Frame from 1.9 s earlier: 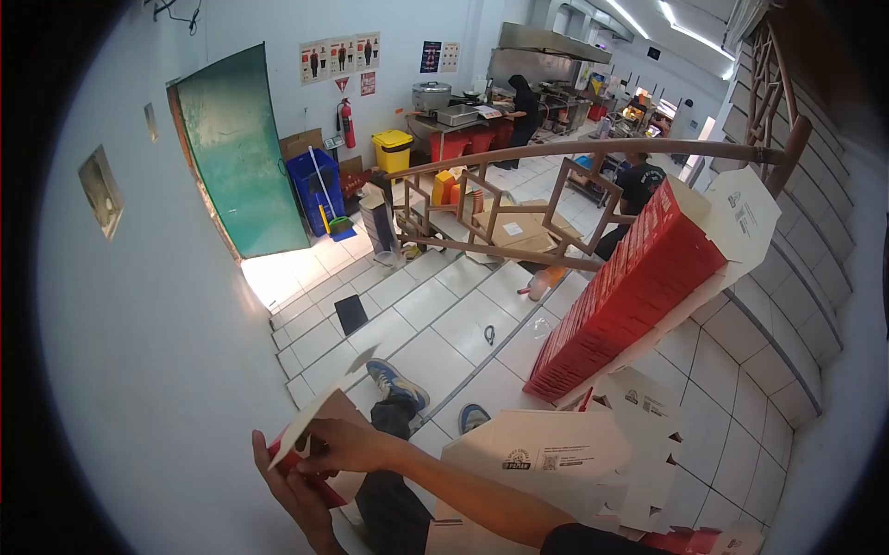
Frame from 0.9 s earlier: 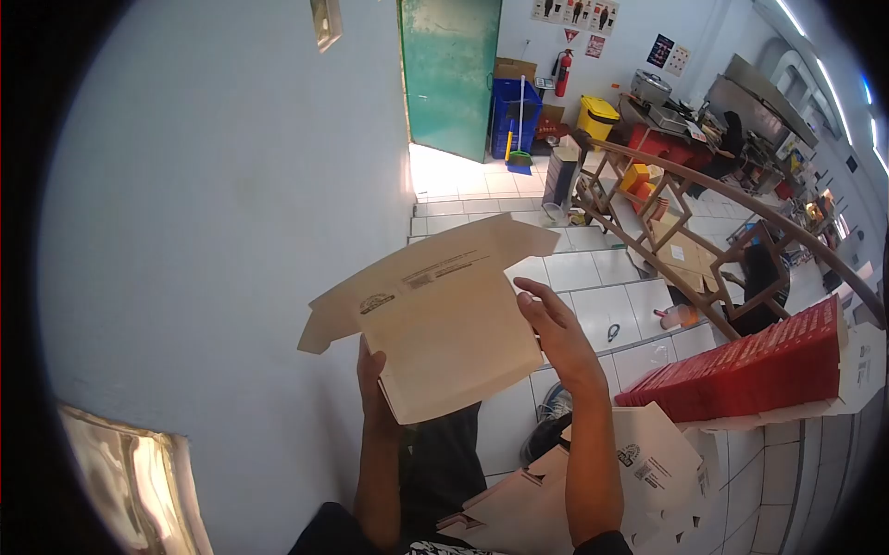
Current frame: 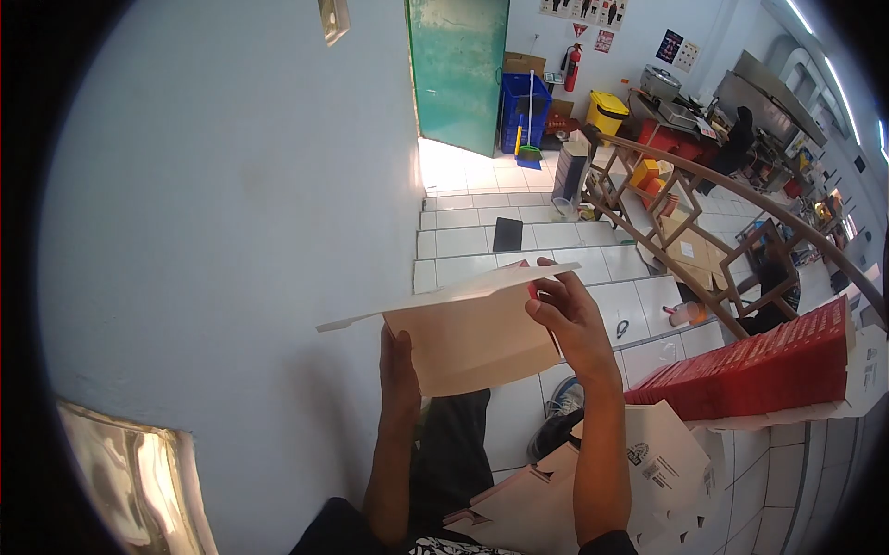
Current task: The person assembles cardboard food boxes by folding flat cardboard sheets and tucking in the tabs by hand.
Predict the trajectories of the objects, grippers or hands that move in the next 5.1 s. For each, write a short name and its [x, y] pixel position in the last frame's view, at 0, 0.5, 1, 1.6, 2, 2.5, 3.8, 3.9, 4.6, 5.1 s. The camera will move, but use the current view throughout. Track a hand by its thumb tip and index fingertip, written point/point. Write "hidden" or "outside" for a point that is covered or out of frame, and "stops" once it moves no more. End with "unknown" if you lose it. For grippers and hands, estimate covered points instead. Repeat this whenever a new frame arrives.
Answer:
red and white cardboard food box: [465, 327] [461, 295] [411, 306] [481, 214] [765, 153] [746, 477] [712, 506] stops
stack of flat cardboard sheets: [569, 488] [569, 488] [569, 488] [569, 488] [562, 464] [539, 461] [572, 457] [560, 460] [621, 401] [642, 403]
green plastic packet: hidden hidden hidden hidden hidden hidden [422, 392] [422, 392] [432, 418] [438, 367]
left hand: [402, 330]/[403, 309] [389, 334]/[392, 311] [405, 333]/[436, 303] [401, 347]/[411, 315] [586, 486]/[591, 419] [524, 476]/[529, 403] [570, 427]/[592, 388] [492, 371]/[492, 352] [427, 408]/[426, 403] [446, 419]/[443, 422]
right hand: [530, 300]/[537, 267] [532, 299]/[553, 250] [491, 342]/[504, 281] [577, 284]/[588, 235] [820, 362]/[787, 283] [728, 536]/[730, 523] [697, 548]/[695, 548] [709, 542]/[712, 540] [643, 397]/[670, 387] [653, 376]/[680, 380]

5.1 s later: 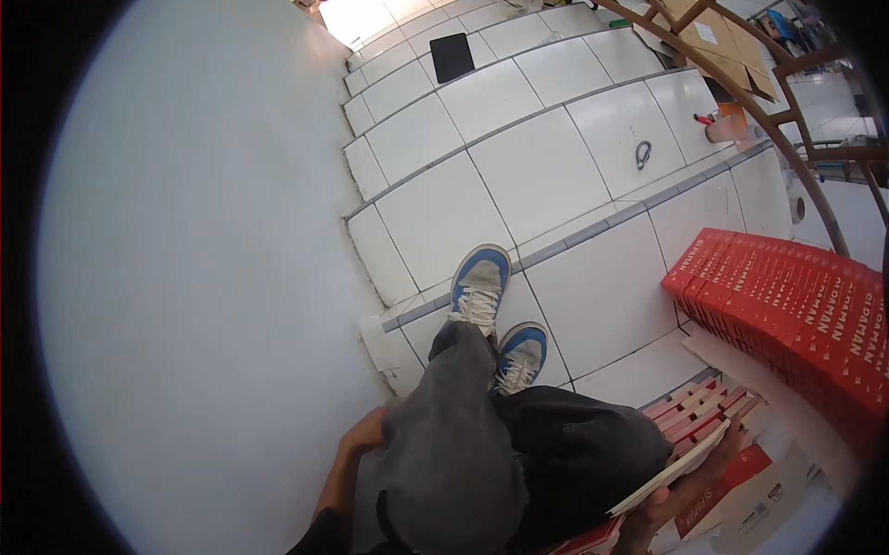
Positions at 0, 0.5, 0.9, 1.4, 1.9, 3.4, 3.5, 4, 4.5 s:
stack of flat cardboard sheets: [646, 493] [645, 475] [624, 387] [628, 359] [542, 487] [549, 461] [549, 460] [546, 460] [515, 467]
green plastic packet: [383, 330] [344, 269] [374, 246] stops
left hand: [404, 420]/[407, 417] [302, 278]/[304, 274] [347, 274]/[341, 272] [398, 294]/[397, 282] [393, 242]/[413, 206] [471, 440]/[504, 402] [468, 436]/[500, 392] [427, 495]/[471, 467] [444, 463]/[481, 447]
right hand: [664, 499]/[736, 430] [679, 462]/[740, 406] [664, 353]/[723, 316] [667, 314]/[735, 309] [630, 456]/[725, 447] [559, 542]/[588, 539] [558, 540]/[591, 539] [525, 545]/[570, 553] outside/[550, 552]

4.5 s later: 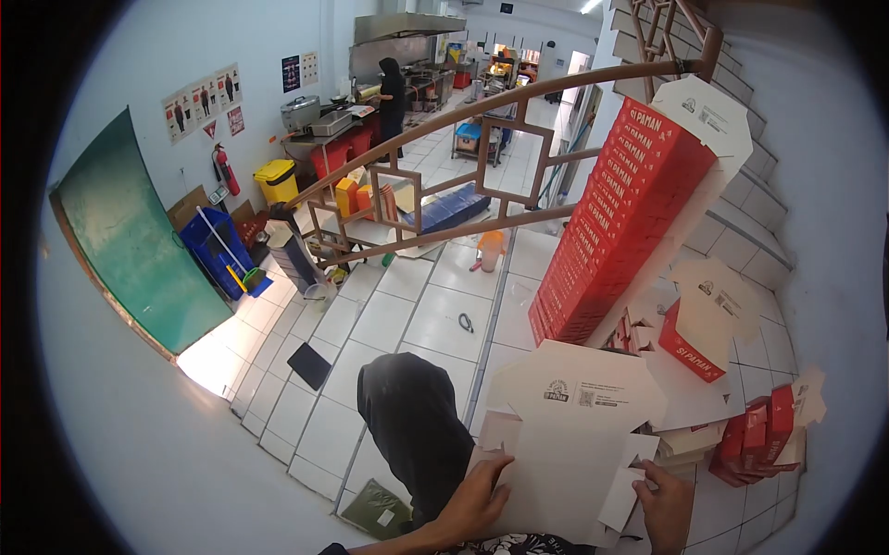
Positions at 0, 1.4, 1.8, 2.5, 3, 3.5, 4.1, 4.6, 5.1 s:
red and white cardboard food box: [569, 437] [606, 424] [668, 344] [650, 284] [646, 300] [595, 268] [547, 246] [557, 249] [580, 256]
left hand: [509, 488]/[509, 457] [611, 426]/[638, 397] [569, 337]/[606, 299] [588, 334]/[596, 329] [596, 348]/[603, 337] [552, 295]/[587, 298] [515, 280]/[540, 277] [527, 286]/[548, 280] [618, 379]/[611, 336]
right hand: [640, 486]/[646, 463] [682, 478]/[694, 446] [771, 429]/[789, 393] [689, 377]/[704, 367] [695, 386]/[707, 373] [669, 402]/[686, 376] [608, 417]/[669, 377] [628, 397]/[656, 376] [639, 397]/[650, 374]

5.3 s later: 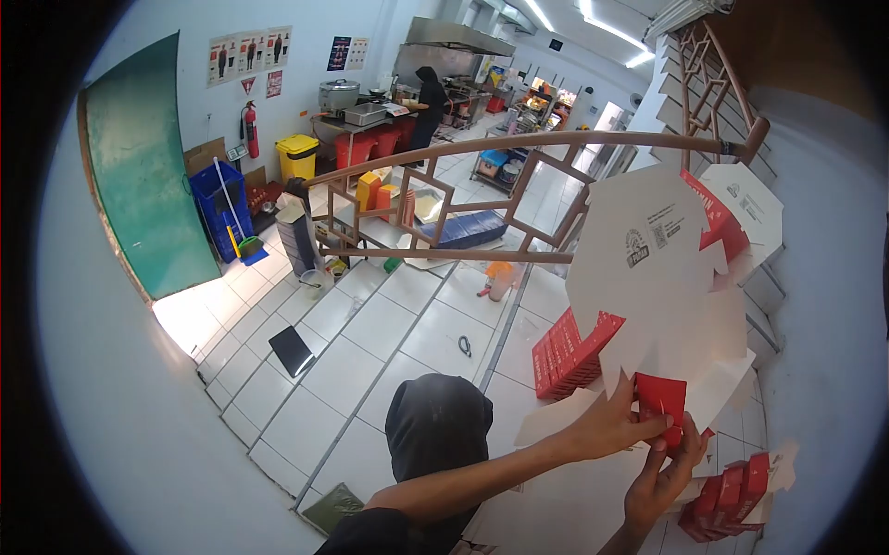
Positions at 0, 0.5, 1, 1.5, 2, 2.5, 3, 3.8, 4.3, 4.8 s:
red and white cardboard food box: [660, 308] [643, 301] [664, 302] [660, 332] [673, 344] [724, 399] [684, 428] [663, 409] [657, 406] [639, 414]
left hand: [667, 415]/[651, 379] [662, 411]/[648, 379] [661, 430]/[648, 396] [659, 384]/[638, 327] [580, 327]/[655, 332] [675, 452]/[691, 383] [676, 440]/[695, 395] [640, 408]/[651, 328] [637, 400]/[647, 334] [632, 408]/[651, 344]
right hand: [662, 440]/[682, 418] [681, 443]/[695, 432] [672, 441]/[690, 425] [718, 443]/[752, 422] [708, 486]/[733, 471] [703, 468]/[726, 440] [686, 450]/[683, 428] [682, 384]/[684, 363] [679, 383]/[689, 374] [675, 411]/[679, 396]

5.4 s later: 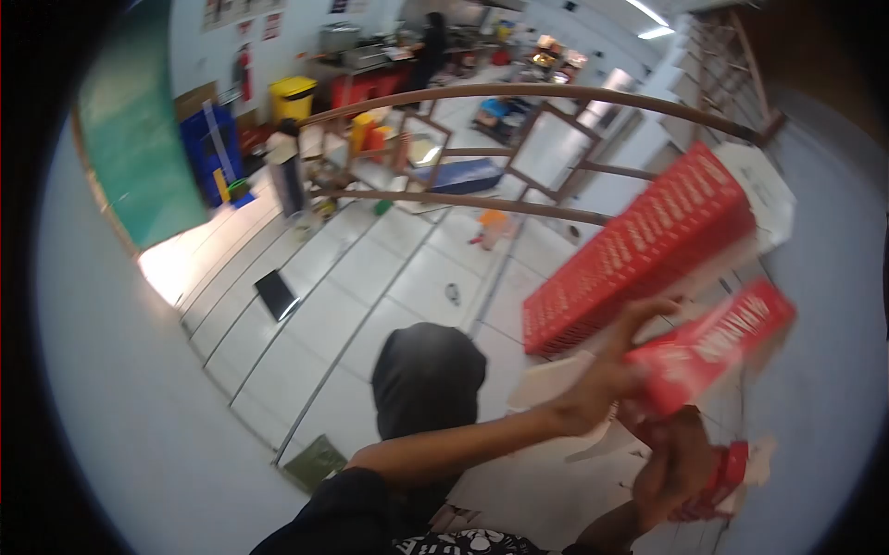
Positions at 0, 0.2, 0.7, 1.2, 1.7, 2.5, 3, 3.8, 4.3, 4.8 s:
red and white cardboard food box: [702, 354] [716, 312] [703, 322] [695, 321] [709, 317] [731, 338] [726, 342] [741, 331] [681, 321] [725, 327]
left hand: [654, 368]/[671, 302] [639, 288]/[675, 290] [626, 266]/[642, 282] [628, 270]/[634, 281] [618, 279]/[605, 259] [667, 325]/[646, 281] [674, 374]/[662, 292] [648, 305]/[651, 278] [612, 285]/[634, 296] [669, 331]/[661, 291]
right hand: [644, 436]/[653, 413] [657, 429]/[646, 412] [682, 422]/[733, 382] [697, 414]/[719, 402] [722, 441]/[730, 394] [690, 396]/[708, 390] [700, 394]/[711, 388] [681, 408]/[686, 401] [636, 438]/[638, 427] [732, 413]/[727, 402]

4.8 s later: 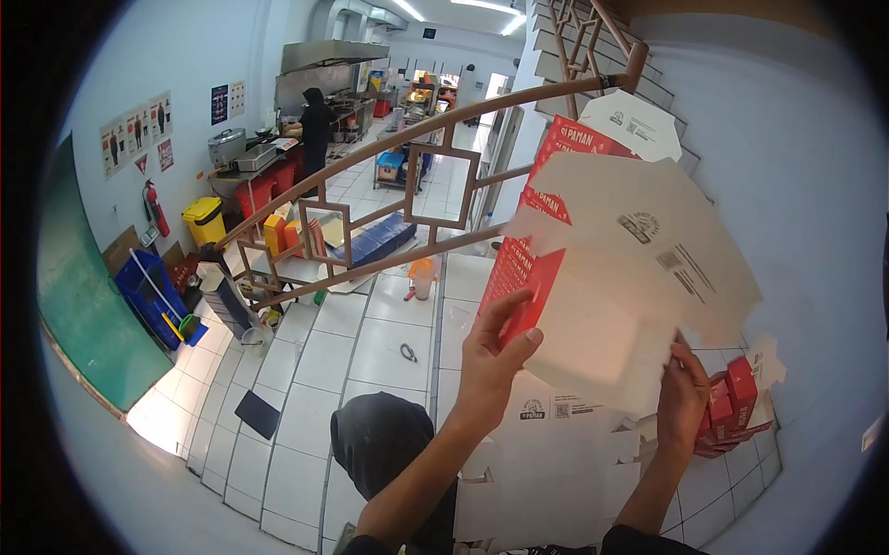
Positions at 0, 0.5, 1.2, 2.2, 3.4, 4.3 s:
red and white cardboard food box: [618, 291] [629, 326] [635, 335] [636, 324] [635, 338] [534, 311]
left hand: [538, 330]/[526, 292] [600, 397]/[606, 342] [575, 359]/[565, 311] [566, 361]/[566, 302] [541, 330]/[525, 287] [482, 325]/[505, 311]
right hand: [679, 360]/[668, 353] [694, 329]/[663, 304] [599, 361]/[598, 339] [608, 348]/[618, 335] [703, 369]/[729, 353] [581, 391]/[608, 350]

